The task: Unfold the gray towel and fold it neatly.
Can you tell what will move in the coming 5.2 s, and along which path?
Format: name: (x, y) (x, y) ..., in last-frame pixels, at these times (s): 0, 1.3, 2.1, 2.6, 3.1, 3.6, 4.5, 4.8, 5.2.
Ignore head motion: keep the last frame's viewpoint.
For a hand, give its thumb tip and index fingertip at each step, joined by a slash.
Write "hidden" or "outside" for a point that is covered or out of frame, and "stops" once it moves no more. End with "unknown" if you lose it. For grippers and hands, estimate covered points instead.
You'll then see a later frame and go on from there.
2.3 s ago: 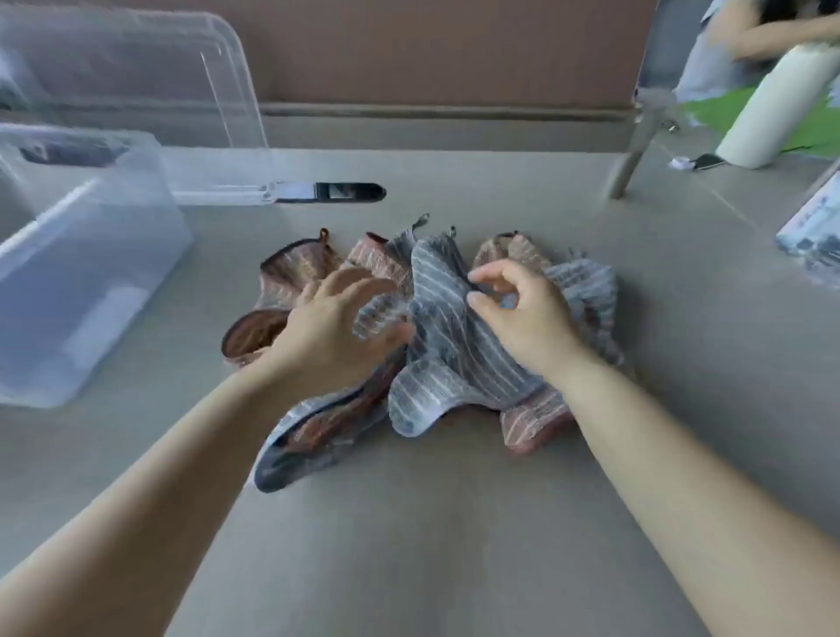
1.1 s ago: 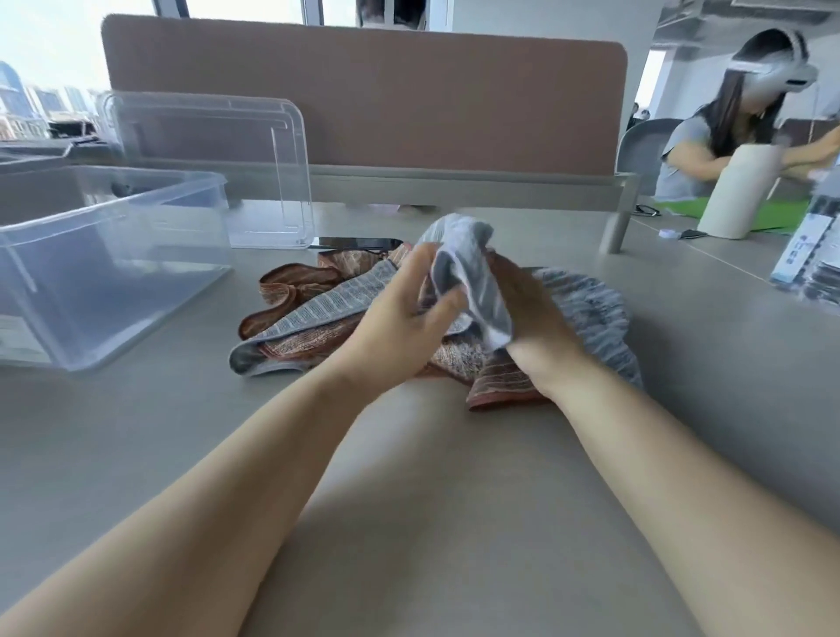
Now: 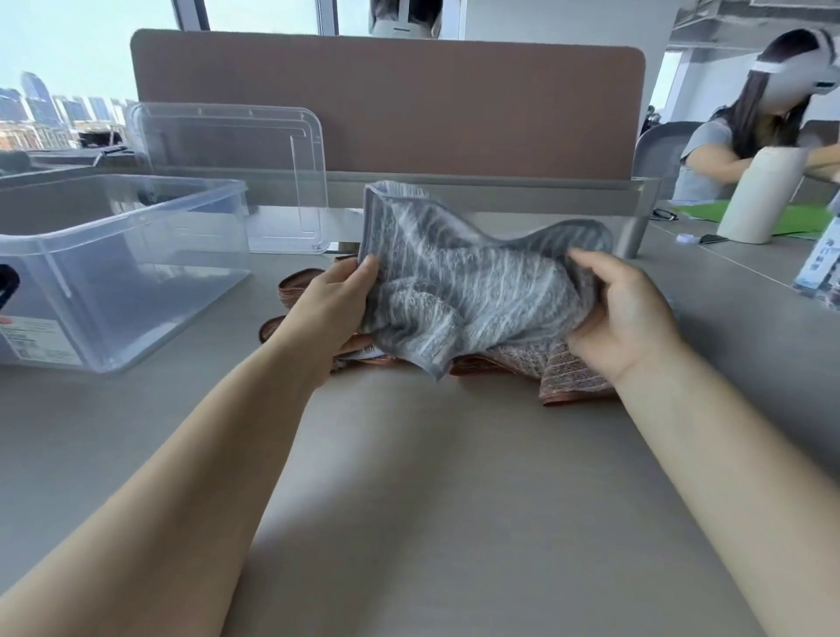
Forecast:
gray striped towel: (472, 286) (457, 325) (447, 361) (458, 366) (491, 297) (488, 314) (452, 293) (450, 312) (427, 346)
left hand: (378, 250)/(391, 264) (360, 275)/(364, 280) (443, 295)/(464, 272) (463, 323)/(480, 306) (397, 297)/(396, 255) (410, 328)/(408, 324) (336, 229)/(341, 242) (338, 258)/(332, 274) (337, 276)/(345, 305)
right hand: (559, 251)/(542, 246) (536, 269)/(537, 281) (485, 286)/(508, 231) (486, 344)/(501, 354) (553, 242)/(553, 246) (574, 246)/(553, 239) (564, 251)/(567, 250) (554, 259)/(547, 277) (494, 303)/(534, 336)

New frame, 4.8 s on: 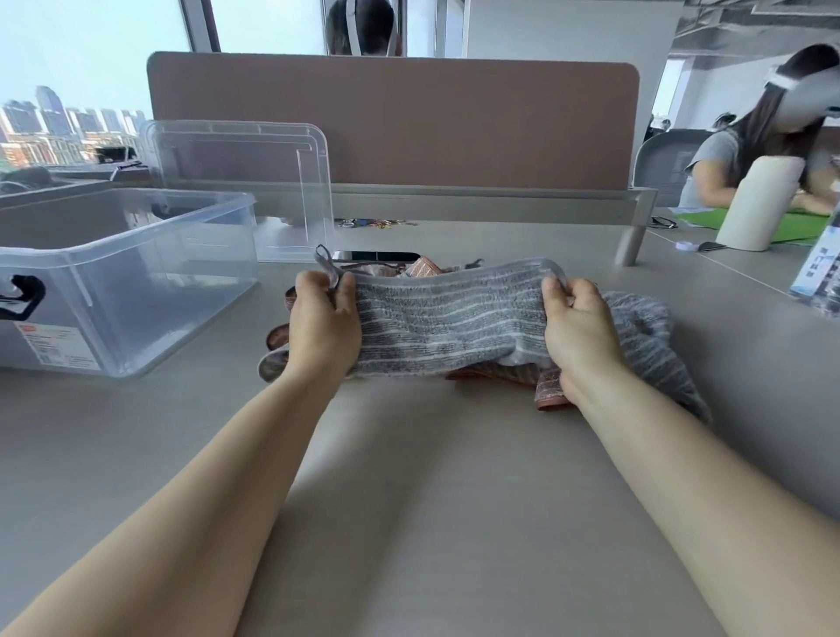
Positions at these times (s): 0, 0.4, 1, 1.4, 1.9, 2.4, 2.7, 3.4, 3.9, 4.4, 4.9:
gray striped towel: (449, 319) (426, 352) (446, 333) (446, 325) (452, 325) (442, 314) (439, 320) (450, 330) (464, 316) (470, 311) (445, 314)
left hand: (342, 268)/(336, 283) (341, 284)/(349, 313) (329, 282)/(359, 254) (337, 250)/(345, 282) (328, 260)/(331, 269) (319, 249)/(318, 253) (318, 261)/(317, 263) (460, 256)/(450, 274) (468, 309)/(473, 263) (443, 291)/(432, 296) (407, 253)/(416, 277)
right hand: (549, 268)/(542, 285) (491, 310)/(529, 342) (502, 328)/(517, 298) (516, 287)/(527, 276) (525, 278)/(542, 279) (547, 257)/(547, 260) (540, 259)/(549, 269) (488, 266)/(469, 272) (472, 270)/(479, 263) (509, 251)/(524, 248) (483, 267)/(507, 255)

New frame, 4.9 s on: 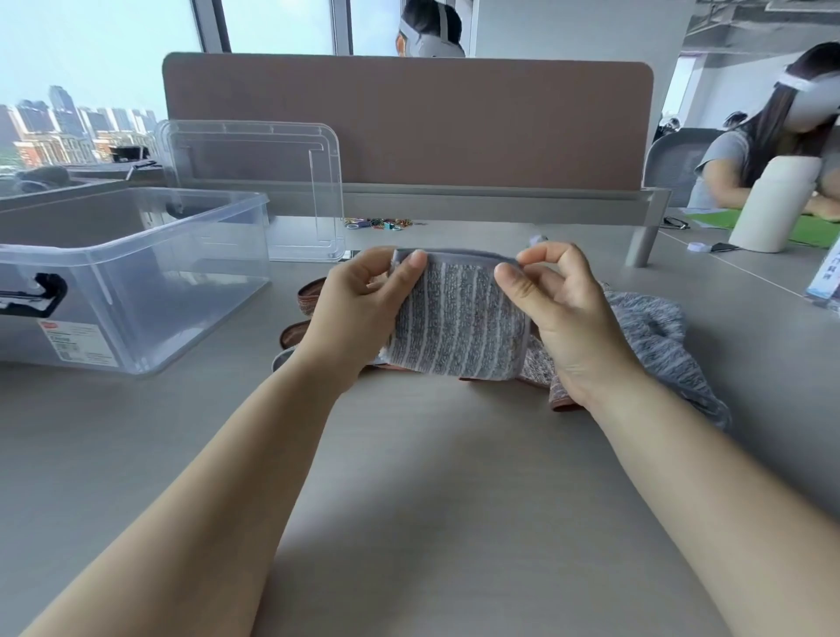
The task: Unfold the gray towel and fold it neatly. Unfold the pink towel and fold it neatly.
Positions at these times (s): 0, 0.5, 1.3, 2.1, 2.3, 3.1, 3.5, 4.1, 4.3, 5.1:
gray striped towel: (459, 315) (502, 322) (434, 335) (350, 335) (341, 330) (291, 362) (291, 352) (254, 349) stops
pink striped towel: hidden hidden hidden (450, 298) (482, 297) (510, 298) (539, 300) (488, 299) (520, 303) (441, 286)
gray striped towel: hidden hidden hidden hidden hidden hidden hidden (504, 348) (504, 348) (495, 309)
gray striped towel: (341, 331) (341, 331) (341, 331) (417, 308) (430, 306) (430, 322) (438, 323) (448, 299) (449, 310) (427, 346)
pink striped towel: (307, 305) (307, 305) (307, 305) (377, 281) (404, 283) (407, 293) (433, 288) stops
pink striped towel: (549, 374) (549, 374) (549, 374) (571, 371) (589, 369) (605, 377) (667, 377) stops
blue-gray striped towel: (660, 344) (660, 344) (660, 344) (660, 344) (641, 351) (663, 345) (711, 350) stops
left hand: (423, 254)/(431, 277) (460, 332)/(466, 340) (403, 272)/(398, 273) (320, 276)/(319, 285) (308, 277)/(307, 284) (366, 331)/(363, 316) (358, 330)/(352, 315) (408, 325)/(425, 296) (410, 321)/(405, 316) (398, 244)/(414, 221)
right hand: (499, 268)/(522, 256) (515, 269)/(548, 236) (474, 300)/(483, 293) (410, 363)/(418, 336) (432, 345)/(455, 332) (452, 350)/(420, 310) (464, 331)/(462, 327) (526, 285)/(521, 287) (571, 279)/(558, 269) (499, 331)/(505, 292)

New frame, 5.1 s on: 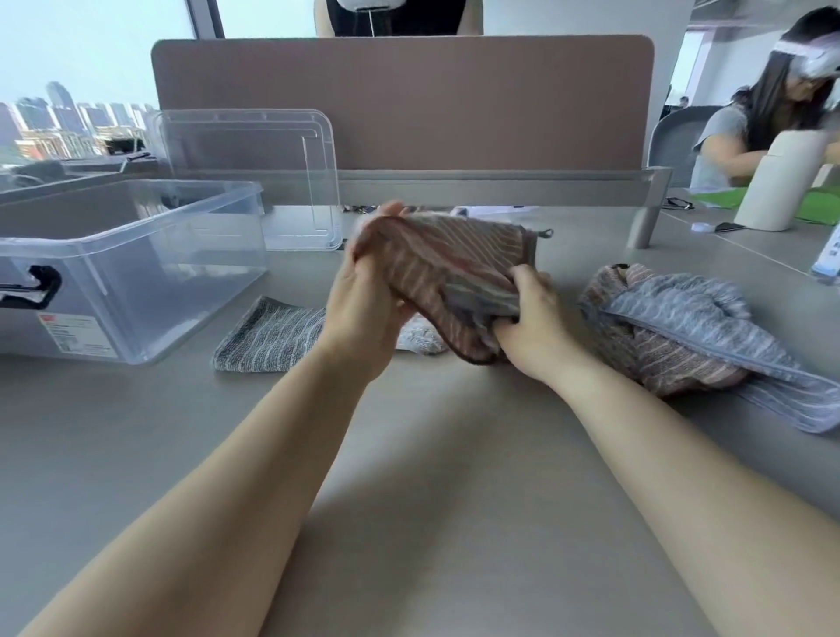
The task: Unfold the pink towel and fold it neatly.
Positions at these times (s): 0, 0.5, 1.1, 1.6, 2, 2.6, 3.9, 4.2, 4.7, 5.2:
pink striped towel: (433, 269) (439, 280) (367, 241) (429, 259) (368, 237) (386, 247) (450, 306) (452, 320) (456, 291) (454, 283)
gray striped towel: (488, 292) (479, 355) (499, 291) (507, 263) (485, 302) (477, 354) stops
left hand: (389, 227)/(404, 204) (407, 248)/(435, 233) (298, 208)/(335, 195) (409, 243)/(427, 242) (342, 227)/(384, 223) (353, 220)/(395, 209) (362, 257)/(364, 255) (355, 264)/(348, 277) (327, 258)/(322, 256) (315, 258)/(327, 250)
right hand: (495, 314)/(501, 275) (455, 306)/(485, 255) (562, 286)/(581, 246) (492, 287)/(477, 294) (469, 344)/(466, 312) (505, 251)/(508, 231) (559, 254)/(554, 250) (551, 258)/(541, 261) (591, 259)/(586, 249) (563, 269)/(571, 260)

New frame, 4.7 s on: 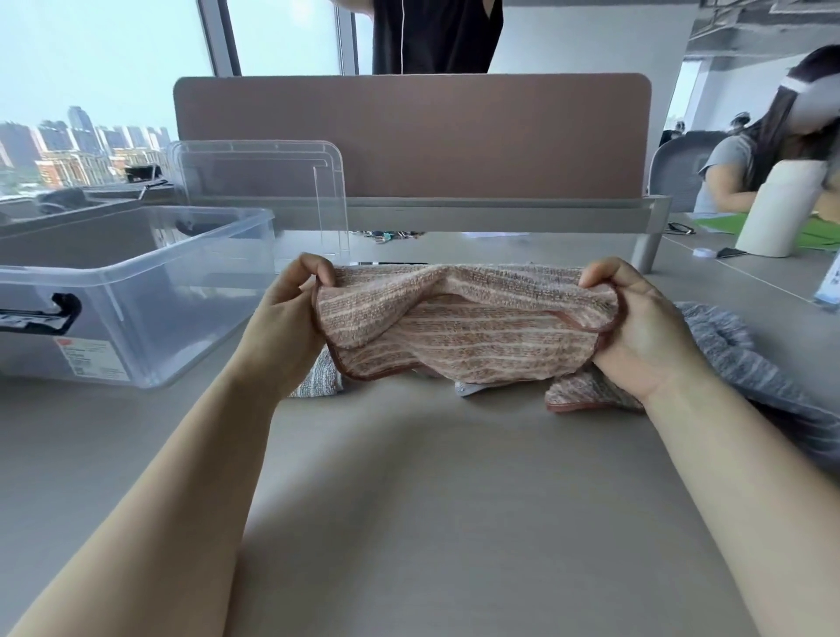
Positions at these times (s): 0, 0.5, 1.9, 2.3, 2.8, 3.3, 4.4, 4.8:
pink striped towel: (462, 322) (460, 313) (460, 320) (453, 324) (455, 315) (468, 359) (459, 356) (481, 319)
left hand: (337, 288)/(333, 287) (325, 287)/(338, 281) (332, 265)/(340, 274) (325, 265)/(335, 276) (323, 259)/(324, 265) (447, 268)/(450, 283) (457, 291)/(464, 276) (446, 331)/(430, 306)
right hand: (593, 293)/(588, 283) (566, 299)/(573, 292) (555, 261)/(544, 271) (552, 273)/(549, 285) (574, 255)/(578, 283) (464, 280)/(470, 286) (461, 294)/(472, 287) (508, 266)/(521, 266)

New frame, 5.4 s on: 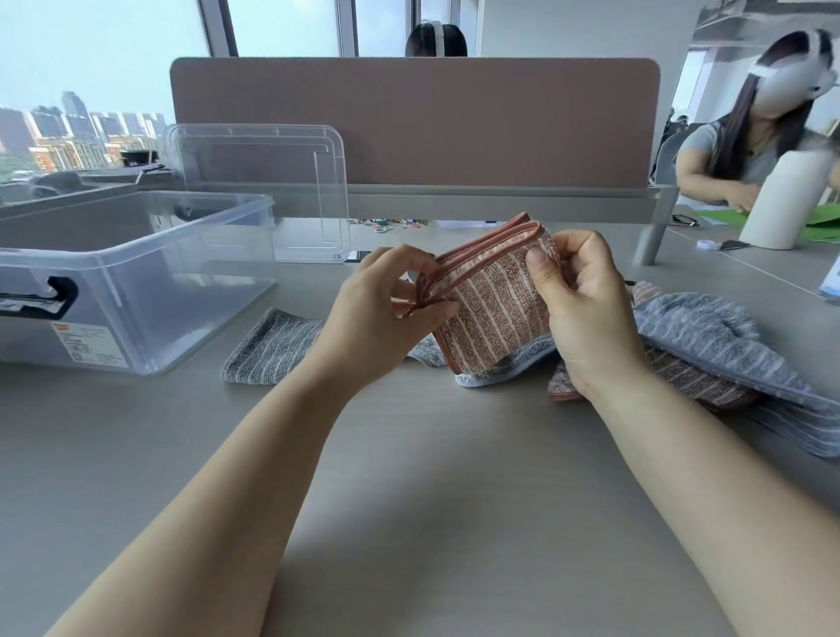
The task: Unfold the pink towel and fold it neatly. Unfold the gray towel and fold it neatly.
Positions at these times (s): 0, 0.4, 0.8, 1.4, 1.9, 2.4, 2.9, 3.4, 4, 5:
pink striped towel: (490, 299) (452, 297) (435, 297) (502, 307) (501, 308) (366, 280) (383, 343) (386, 342) (388, 337) (370, 337)
gray striped towel: (512, 365) (512, 365) (512, 365) (512, 365) (512, 365) (522, 311) (556, 308) (569, 308) (576, 311) (530, 306)
gray striped towel: (427, 352) hidden hidden hidden hidden (411, 346) (459, 335) (478, 342) (477, 342) (501, 354)
left hand: (453, 306)/(443, 273) (411, 256)/(408, 257) (382, 245)/(389, 245) (466, 323)/(466, 294) (466, 320)/(440, 313) (321, 248)/(318, 251) (356, 298)/(349, 303) (353, 292)/(335, 255) (431, 346)/(427, 323) (490, 308)/(489, 310)
right hand: (530, 249)/(540, 248) (479, 326)/(467, 283) (462, 335)/(449, 337) (519, 254)/(516, 260) (520, 255)/(518, 265) (426, 340)/(419, 312) (469, 335)/(481, 342) (488, 347)/(508, 335) (486, 349)/(495, 340) (531, 279)/(529, 283)

